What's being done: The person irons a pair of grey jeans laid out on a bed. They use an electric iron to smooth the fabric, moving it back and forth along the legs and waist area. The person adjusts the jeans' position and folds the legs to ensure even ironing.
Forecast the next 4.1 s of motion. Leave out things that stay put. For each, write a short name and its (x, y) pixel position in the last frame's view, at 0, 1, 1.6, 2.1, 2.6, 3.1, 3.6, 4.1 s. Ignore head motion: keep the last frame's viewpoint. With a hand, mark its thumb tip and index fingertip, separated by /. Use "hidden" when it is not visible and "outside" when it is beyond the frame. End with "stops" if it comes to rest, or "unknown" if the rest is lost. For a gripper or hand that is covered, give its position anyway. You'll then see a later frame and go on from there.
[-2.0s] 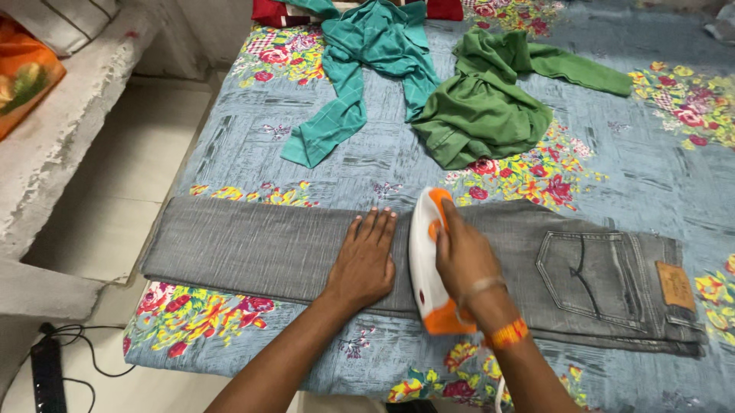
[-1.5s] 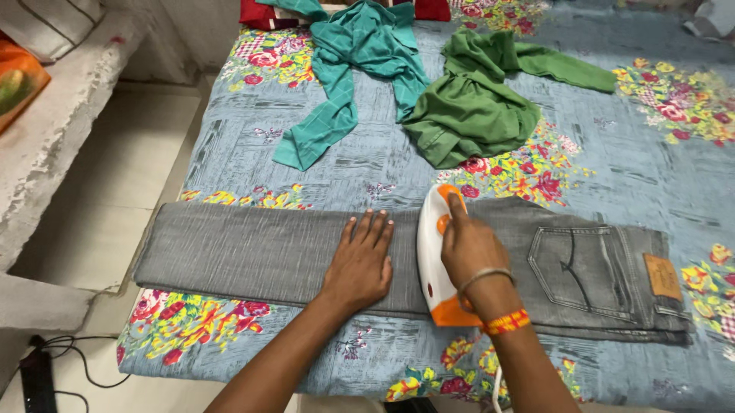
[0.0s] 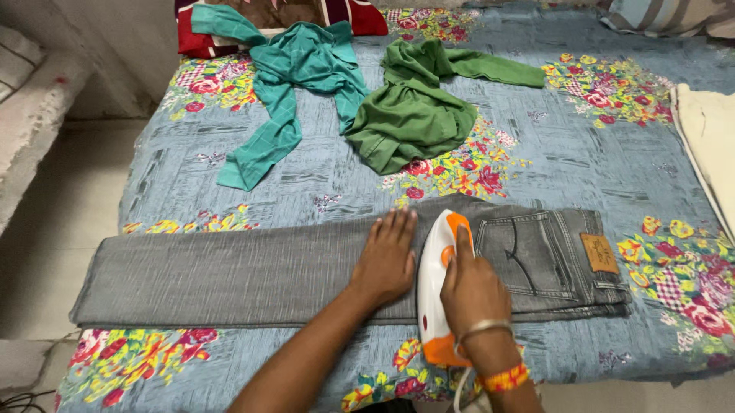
white and orange electric iron: (446, 289) (446, 248) (449, 241) (426, 251) (504, 292) (498, 300) (489, 326) (466, 264)
left hand: (414, 252)/(413, 211) (407, 256)/(403, 210) (397, 248)/(391, 205) (407, 228)/(385, 198) (438, 269)/(433, 228) (439, 271)/(432, 229) (435, 269)/(431, 230) (425, 265)/(426, 231)
right hand: (449, 261)/(461, 228) (452, 212)/(449, 185) (445, 212)/(442, 184) (416, 222)/(408, 195) (511, 260)/(515, 232) (507, 265)/(503, 232) (495, 288)/(494, 249) (468, 227)/(468, 201)

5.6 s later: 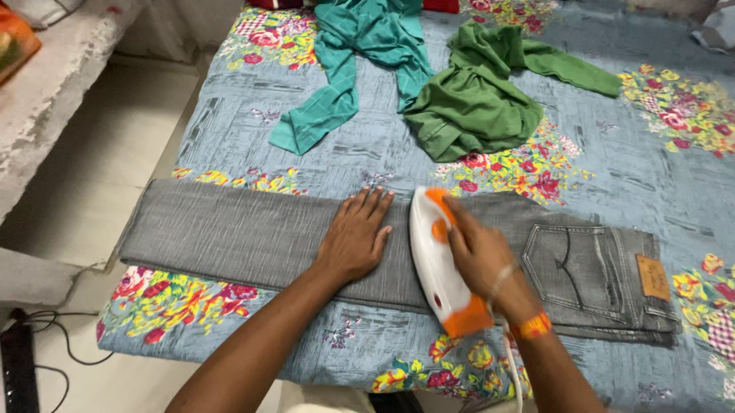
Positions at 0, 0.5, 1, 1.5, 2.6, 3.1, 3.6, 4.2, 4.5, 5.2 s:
white and orange electric iron: (444, 263) (419, 262) (413, 257) (393, 251) (369, 244) (355, 249) (342, 263) (318, 289) (298, 245) (337, 309)
left hand: (389, 229)/(387, 192) (387, 226)/(385, 188) (387, 227)/(384, 190) (317, 246)/(328, 212) (315, 245)/(323, 210) (311, 242)/(318, 208) (288, 231)/(279, 200) (247, 225)/(236, 192) (240, 226)/(234, 198) (240, 232)/(236, 201)
right hand: (447, 228)/(445, 193) (424, 226)/(422, 194) (420, 220)/(421, 190) (399, 209)/(401, 180) (372, 203)/(375, 175) (359, 207)/(361, 178) (344, 218)/(346, 189) (320, 245)/(321, 209) (296, 205)/(298, 175) (339, 277)/(331, 234)

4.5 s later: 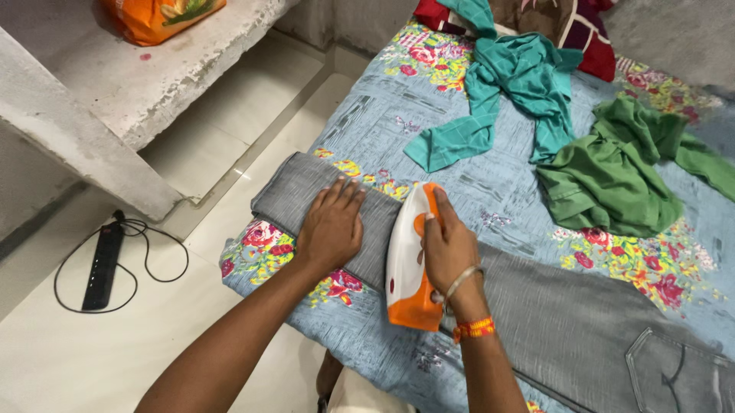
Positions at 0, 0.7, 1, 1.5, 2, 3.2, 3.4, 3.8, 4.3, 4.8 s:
white and orange electric iron: (416, 258) (439, 335) (540, 377) outside (653, 366) (448, 300) (511, 346) (452, 266) (445, 302) (363, 219)
left hand: (358, 219)/(360, 191) (356, 224)/(361, 194) (470, 293)/(476, 254) (569, 343)/(578, 305) (443, 279)/(450, 247) (383, 224)/(389, 216) (374, 247)/(376, 222) (362, 237)/(361, 200) (321, 229)/(312, 195) (323, 218)/(294, 179)
right hand: (430, 222)/(436, 193) (451, 305)/(454, 261) (562, 375)/(584, 316) (671, 397)/(707, 399) (635, 338)/(671, 346) (425, 301)/(451, 286) (498, 346)/(523, 332) (421, 250)/(455, 249) (416, 285)/(453, 282) (325, 204)/(359, 197)

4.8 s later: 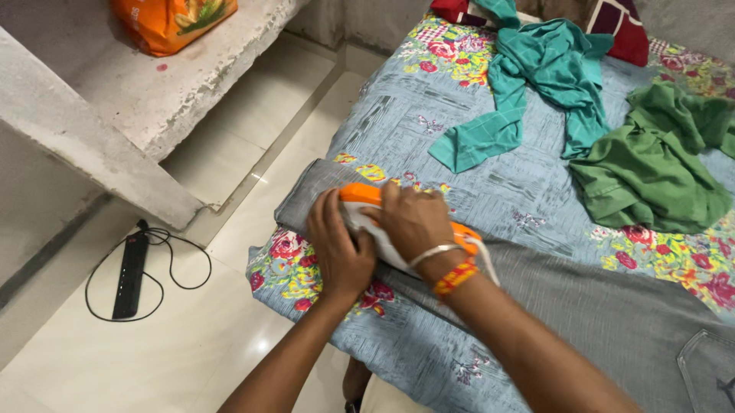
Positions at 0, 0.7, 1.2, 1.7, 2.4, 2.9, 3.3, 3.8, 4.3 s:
white and orange electric iron: (402, 227) (382, 190) (540, 319) outside (674, 412) outside outside outside outside
left hand: (363, 228)/(334, 190) (358, 238)/(334, 190) (398, 252)/(401, 210) (448, 276)/(447, 233) (542, 306)/(553, 262) (548, 327)/(573, 291) outside/(674, 392) outside/(707, 394) outside
right hand: (363, 213)/(396, 204) (351, 178)/(381, 169) (516, 306)/(549, 297) (633, 393)/(676, 396) (634, 376)/(640, 330) (727, 404)/outside outside outside outside

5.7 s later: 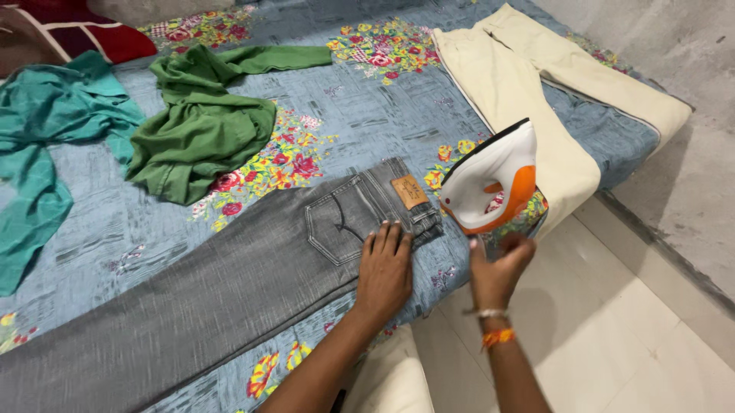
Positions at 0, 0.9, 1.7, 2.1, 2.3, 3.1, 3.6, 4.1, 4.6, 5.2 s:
grey jeans: (224, 293) (201, 320) (221, 308) (223, 308) (240, 304) (156, 341) (223, 293) (201, 307) (212, 312) (225, 306)
left hand: (405, 261)/(407, 231) (265, 319)/(269, 301) (244, 264)/(232, 242) (141, 329)/(114, 310) (98, 360)/(76, 348) outside outside outside outside (53, 319)/(57, 305)
right hand: (474, 243)/(509, 235) (446, 247)/(431, 223) (363, 235)/(352, 208) (217, 294)/(185, 276) (155, 320)/(121, 294) (139, 317)/(112, 315) (128, 353)/(101, 334) (119, 398)/(97, 392) (127, 406)/(98, 400) (167, 295)/(156, 287)

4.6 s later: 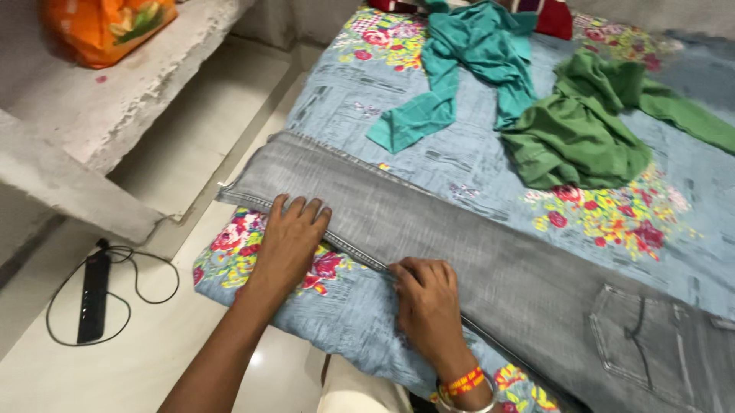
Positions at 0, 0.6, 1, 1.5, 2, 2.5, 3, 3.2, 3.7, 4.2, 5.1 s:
grey jeans: (477, 266) (462, 262) (462, 260) (469, 262) stops
left hand: (313, 232)/(328, 207) (373, 179)/(378, 171) (365, 162)/(365, 156) (340, 155)/(336, 149) (365, 187)/(360, 153) (413, 284)/(424, 234) (454, 325)/(472, 274) (470, 345)/(491, 301) (551, 406)/(588, 371) outside/(692, 386) (709, 384)/(727, 333)
right hand: (403, 284)/(396, 265) (462, 228)/(459, 216) (429, 195)/(431, 193) (434, 189)/(436, 189) (431, 224)/(437, 195) (476, 293)/(499, 254) (550, 328)/(582, 291) (584, 346)/(607, 311) (631, 358)/(672, 334) outside outside

